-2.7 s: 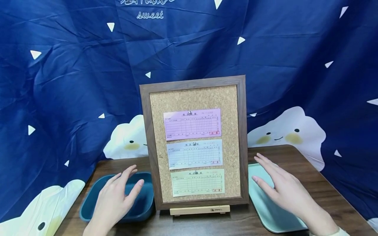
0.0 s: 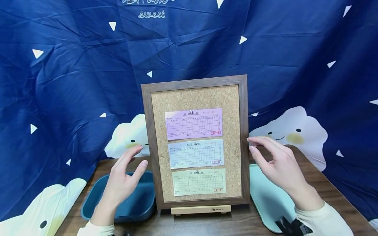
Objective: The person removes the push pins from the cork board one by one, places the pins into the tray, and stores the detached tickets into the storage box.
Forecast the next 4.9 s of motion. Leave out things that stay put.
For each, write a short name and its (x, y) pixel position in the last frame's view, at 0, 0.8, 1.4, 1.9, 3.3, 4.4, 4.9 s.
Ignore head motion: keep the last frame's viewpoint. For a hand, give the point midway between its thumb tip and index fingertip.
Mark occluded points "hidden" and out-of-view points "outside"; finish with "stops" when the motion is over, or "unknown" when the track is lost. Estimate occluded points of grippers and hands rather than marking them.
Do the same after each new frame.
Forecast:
left hand: (150, 153) (151, 148) (153, 145) (155, 139) (163, 130) (171, 121) (172, 118)
right hand: (255, 145) (248, 139) (240, 134) (234, 129) (221, 118) (209, 114) (201, 113)

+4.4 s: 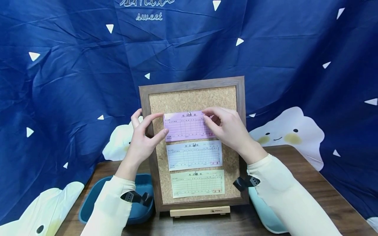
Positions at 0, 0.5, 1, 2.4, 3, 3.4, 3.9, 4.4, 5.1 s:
right hand: (207, 115) (199, 114) (197, 112) (196, 113) stops

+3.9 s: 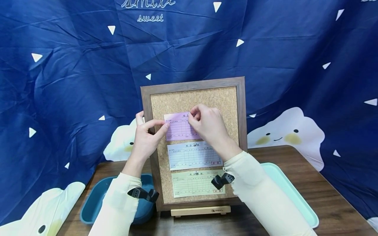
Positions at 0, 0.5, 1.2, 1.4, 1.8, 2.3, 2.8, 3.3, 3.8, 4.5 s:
right hand: (195, 115) (196, 116) (196, 116) (196, 116) (197, 116) (197, 116) (199, 117) (200, 118) (202, 118) (205, 118)

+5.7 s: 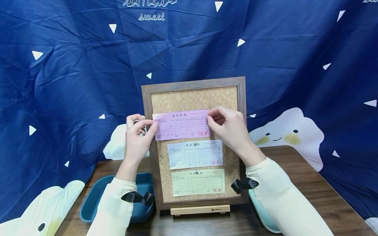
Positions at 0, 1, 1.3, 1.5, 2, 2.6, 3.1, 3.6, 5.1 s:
pink paper ticket: (181, 125) (173, 126) (170, 125) (169, 125) (167, 126) (161, 127) (157, 129) (153, 130) (145, 134)
small push pin: (208, 116) (210, 118) (211, 117) (213, 117) (215, 118) (221, 119) (226, 121) (232, 123) (243, 128)
left hand: (162, 125) (153, 124) (150, 123) (148, 123) (145, 124) (139, 124) (135, 126) (131, 127) (123, 133)
right hand: (213, 117) (216, 117) (218, 117) (219, 117) (222, 119) (227, 120) (232, 121) (237, 123) (249, 130)

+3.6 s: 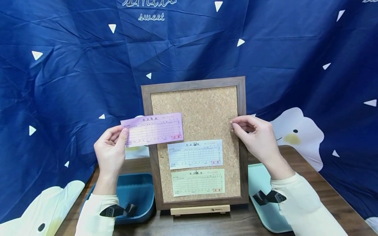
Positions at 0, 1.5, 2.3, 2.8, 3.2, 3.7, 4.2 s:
pink paper ticket: (153, 130) (144, 134) (137, 138) (134, 141) (132, 143) (129, 146) (127, 150)
small push pin: (232, 123) (242, 128) (250, 133) (252, 136) (255, 139) (256, 141) (257, 145)
left hand: (131, 127) (123, 133) (115, 137) (112, 140) (110, 143) (107, 146) (104, 149)
right hand: (237, 123) (249, 130) (257, 134) (259, 137) (260, 140) (262, 143) (264, 147)

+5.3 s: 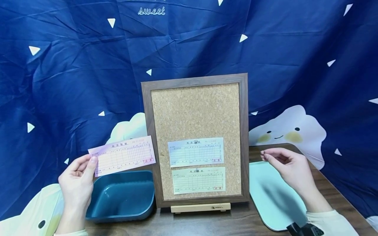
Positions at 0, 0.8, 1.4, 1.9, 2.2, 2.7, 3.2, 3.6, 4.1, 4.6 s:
pink paper ticket: (122, 155) (121, 161) (120, 166) (120, 170) (121, 173) (121, 179) (122, 184) (123, 188) (123, 190) (122, 192)
small push pin: (262, 153) (266, 160) (266, 166) (267, 169) (267, 171) (268, 176) (268, 179) (269, 182) (269, 185) (269, 192)
left hand: (101, 156) (99, 160) (98, 165) (98, 169) (100, 171) (100, 177) (102, 180) (104, 184) (105, 186) (106, 187)
right hand: (268, 154) (271, 162) (273, 168) (273, 171) (273, 173) (273, 177) (273, 181) (274, 185) (274, 187) (277, 187)

